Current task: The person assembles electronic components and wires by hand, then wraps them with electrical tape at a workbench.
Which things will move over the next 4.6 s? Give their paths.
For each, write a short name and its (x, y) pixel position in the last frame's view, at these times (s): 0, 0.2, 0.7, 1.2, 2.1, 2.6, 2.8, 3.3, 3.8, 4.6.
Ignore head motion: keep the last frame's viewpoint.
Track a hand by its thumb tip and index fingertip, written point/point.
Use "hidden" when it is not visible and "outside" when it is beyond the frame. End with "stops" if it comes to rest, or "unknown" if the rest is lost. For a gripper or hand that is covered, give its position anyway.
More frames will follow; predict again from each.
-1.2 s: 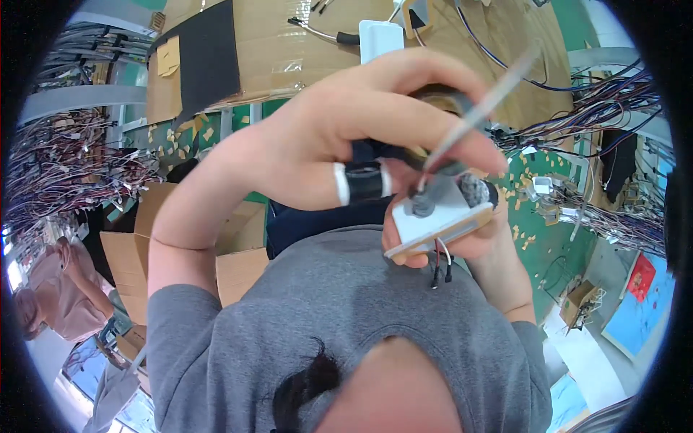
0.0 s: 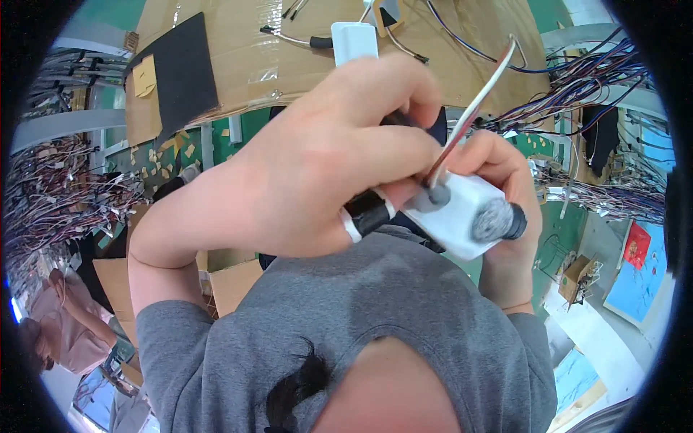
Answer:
white plastic module with red and white wires: (460, 214) (439, 206) (365, 171) (381, 152) (391, 184) (422, 177) (409, 164) (400, 183) (411, 158) (415, 134)
gray electrical tape roll: (398, 122) (371, 122) (334, 134) (310, 144) (349, 150) (342, 169) (340, 168) (373, 128) (391, 107) (404, 103)
left hand: (400, 192)/(408, 172) (379, 200)/(386, 177) (339, 174)/(335, 156) (332, 166)/(336, 137) (376, 111)/(362, 117) (367, 208)/(378, 149) (376, 198)/(366, 119) (402, 136)/(406, 101) (374, 168)/(363, 103) (362, 122)/(361, 119)
right hand: (481, 216)/(456, 177) (437, 228)/(447, 178) (366, 177)/(362, 149) (389, 165)/(381, 136) (385, 187)/(389, 158) (413, 176)/(412, 148) (398, 181)/(411, 143) (393, 179)/(392, 156) (397, 164)/(406, 136) (418, 124)/(401, 99)

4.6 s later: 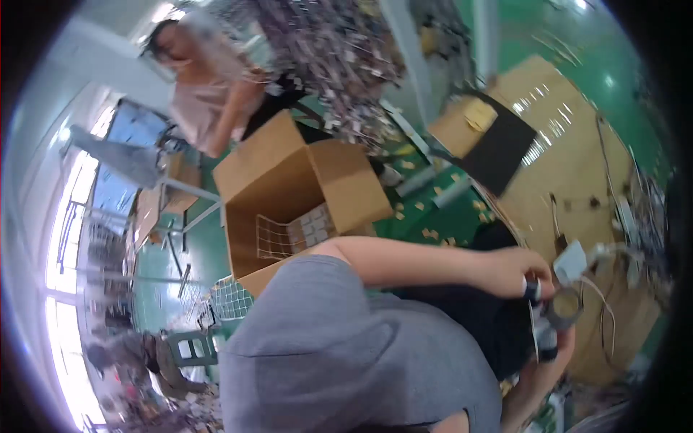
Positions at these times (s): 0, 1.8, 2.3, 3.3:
white plastic module with red and white wires: (544, 328) (524, 320) (500, 335) (528, 289)
left hand: (544, 295)/(539, 293) (528, 304)/(530, 298) (517, 338)/(500, 327) (527, 276)/(525, 273)
right hand: (552, 325)/(556, 305) (538, 312)/(540, 301) (546, 351)/(543, 354) (514, 289)/(540, 277)

